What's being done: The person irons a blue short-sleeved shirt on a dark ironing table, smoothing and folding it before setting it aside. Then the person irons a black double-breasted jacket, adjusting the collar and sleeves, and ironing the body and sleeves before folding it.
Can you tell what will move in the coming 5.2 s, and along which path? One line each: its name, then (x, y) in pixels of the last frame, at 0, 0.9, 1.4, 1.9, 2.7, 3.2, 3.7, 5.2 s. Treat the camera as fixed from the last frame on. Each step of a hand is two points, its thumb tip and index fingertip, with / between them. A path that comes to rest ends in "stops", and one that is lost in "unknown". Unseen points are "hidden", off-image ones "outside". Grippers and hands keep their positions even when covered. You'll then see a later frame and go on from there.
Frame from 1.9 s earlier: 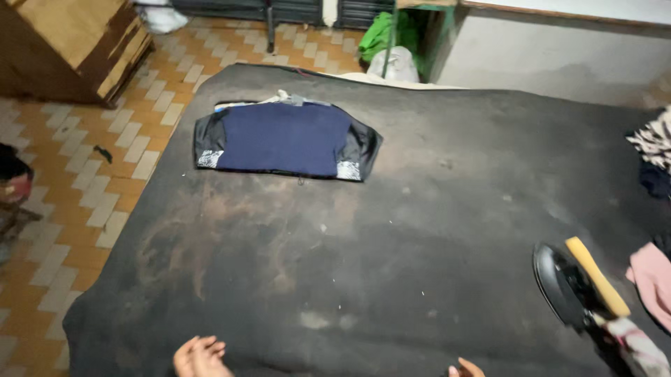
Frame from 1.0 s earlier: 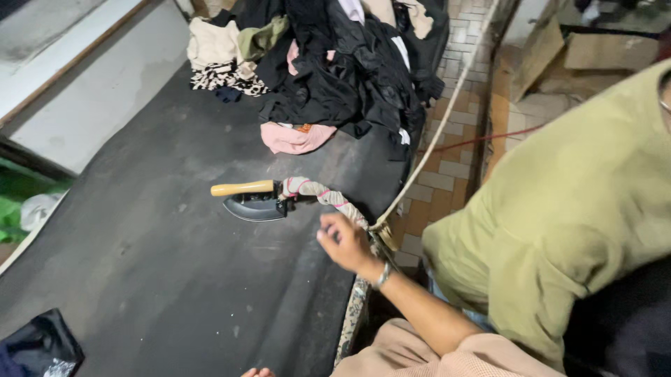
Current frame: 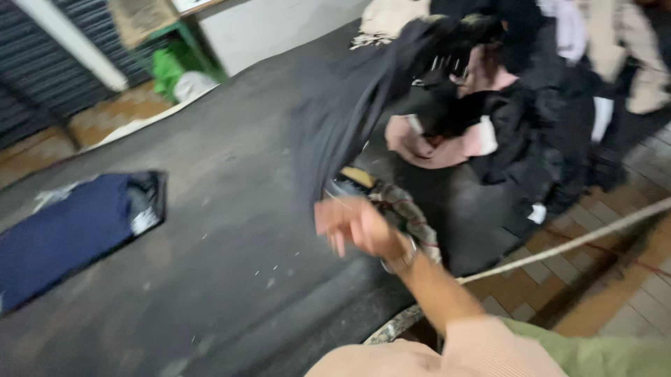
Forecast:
black double-breasted jacket: (362, 94) (241, 353) outside outside (258, 323) (256, 348) (239, 366) outside
right hand: (361, 221)/(331, 201) (292, 352)/(279, 338) outside (304, 276)/(310, 240) (314, 298)/(319, 259) (312, 303)/(311, 280) (320, 286)/(317, 275) (343, 364)/(341, 352)

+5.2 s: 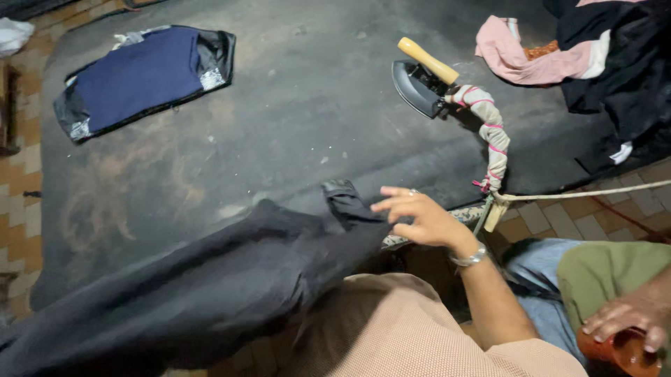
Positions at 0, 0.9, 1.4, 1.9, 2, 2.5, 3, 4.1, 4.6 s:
black double-breasted jacket: (220, 288) (332, 183) (354, 157) (327, 171) (327, 181) (314, 177) (315, 178) (313, 190) (313, 190)
left hand: (94, 306)/(15, 281) (230, 159)/(208, 134) unknown
right hand: (398, 228)/(398, 218) (431, 186)/(438, 183) (396, 226)/(408, 209) (409, 226)/(415, 210) (411, 227)/(416, 208) (409, 199)/(413, 192) (468, 159)/(449, 152) (341, 227)/(342, 202) (346, 229)/(347, 205)

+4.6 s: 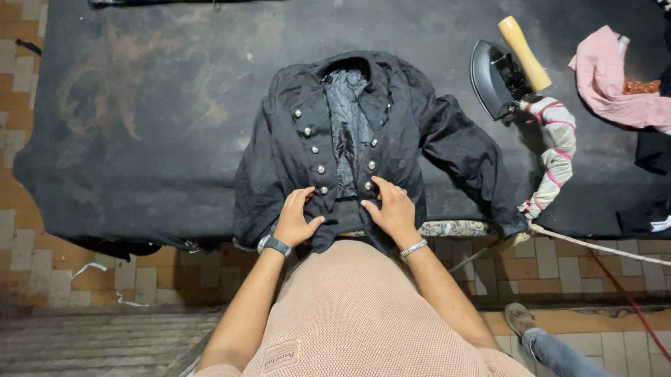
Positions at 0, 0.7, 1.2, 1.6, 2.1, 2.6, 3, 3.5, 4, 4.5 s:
black double-breasted jacket: (344, 152) (344, 152) (346, 156) (343, 155) (344, 165) (345, 156) (347, 160) (351, 163) (348, 160) (353, 162)
left hand: (320, 214)/(311, 190) (327, 213)/(321, 206) (327, 210)/(323, 203) (322, 212)/(321, 204) (318, 168)/(315, 160) (323, 183)/(322, 172) (322, 127)/(309, 107) (304, 79)/(308, 82) (302, 114)/(293, 103) (283, 97)/(285, 92)
right hand: (364, 203)/(374, 179) (362, 202)/(373, 179) (363, 204)/(373, 181) (363, 204)/(374, 182) (368, 158)/(376, 144) (356, 92)/(359, 73) (372, 77)/(369, 67) (409, 83)/(399, 73) (384, 99)/(388, 88) (429, 80)/(424, 80)

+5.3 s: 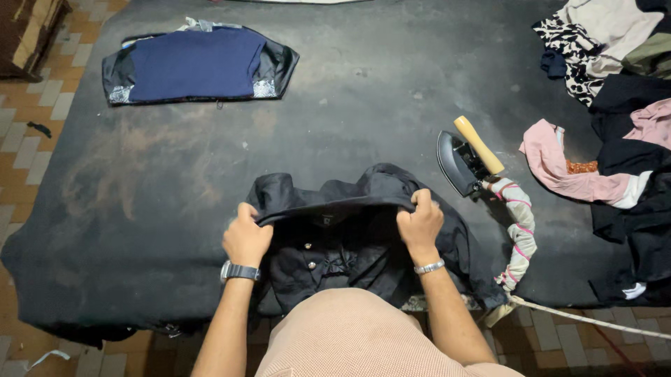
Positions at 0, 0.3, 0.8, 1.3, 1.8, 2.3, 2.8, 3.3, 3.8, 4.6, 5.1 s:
black double-breasted jacket: (335, 241) (338, 235) (336, 192) (334, 187) (332, 188) (339, 199) stops
left hand: (267, 217)/(257, 213) (271, 182)/(270, 169) (250, 200)/(240, 188) (138, 196)/(105, 181) (283, 250)/(275, 253) (272, 279)/(275, 282) (271, 263)/(269, 270) (230, 181)/(226, 176) (226, 170)/(219, 164) (170, 165)/(158, 158) (102, 212)/(91, 219)
right hand: (407, 202)/(412, 195) (400, 177)/(406, 164) (418, 190)/(425, 182) (465, 203)/(476, 188) (390, 244)/(401, 245) (399, 257)/(409, 254) (301, 244)/(316, 237) (332, 209)/(342, 214) (314, 125)/(319, 128) (334, 120)/(331, 114) (337, 124)/(343, 120)

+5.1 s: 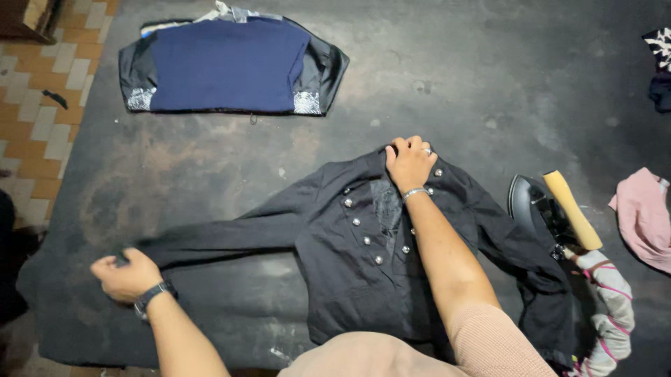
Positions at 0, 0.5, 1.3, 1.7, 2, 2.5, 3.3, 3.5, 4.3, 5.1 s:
black double-breasted jacket: (388, 249) (393, 246) (392, 262) (388, 259) (389, 262) (379, 249) (388, 256) (383, 246) stops
left hand: (123, 246)/(111, 254) (302, 249)/(303, 242) (317, 324)/(300, 307) (291, 335)/(284, 323) (354, 315)/(356, 306) (386, 340)/(384, 327) (381, 233)/(380, 216) (417, 255)/(418, 226) (380, 198)/(378, 181) (385, 188)/(378, 160)
right hand: (389, 150)/(396, 146) (367, 251)/(377, 248) (386, 337)/(392, 329) (409, 337)/(409, 326) (421, 367)/(421, 358) (462, 314)/(473, 299) (468, 211)/(477, 196) (472, 186)/(479, 188) (403, 192)/(423, 164) (391, 190)/(414, 159)

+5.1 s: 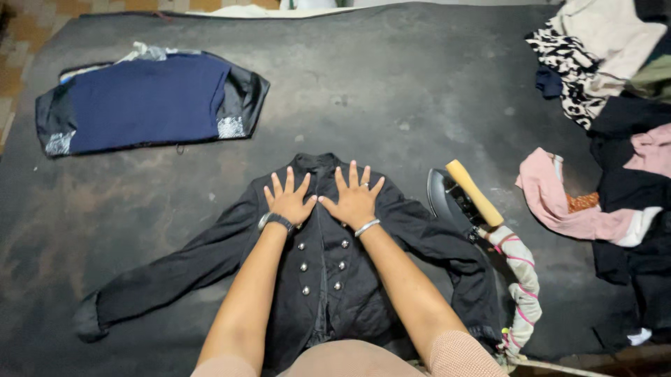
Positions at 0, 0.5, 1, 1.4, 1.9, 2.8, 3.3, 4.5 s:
steam iron with wooden handle: (460, 199) (456, 195) (446, 179) (340, 181) (346, 170) (321, 169) (303, 171) (364, 179)
left hand: (317, 199)/(308, 173) (323, 266)/(313, 238) (339, 299)/(325, 302) (334, 302)/(324, 302) (341, 287)/(326, 287) (345, 309)/(331, 311) (245, 308)/(243, 313) (214, 309)/(221, 306)
right hand: (321, 200)/(339, 167) (432, 202)/(452, 184) (457, 179)/(461, 167) (342, 178)/(350, 163) (349, 172)/(352, 154) (326, 169)/(333, 160) (306, 171)/(312, 157) (379, 179)/(380, 169)

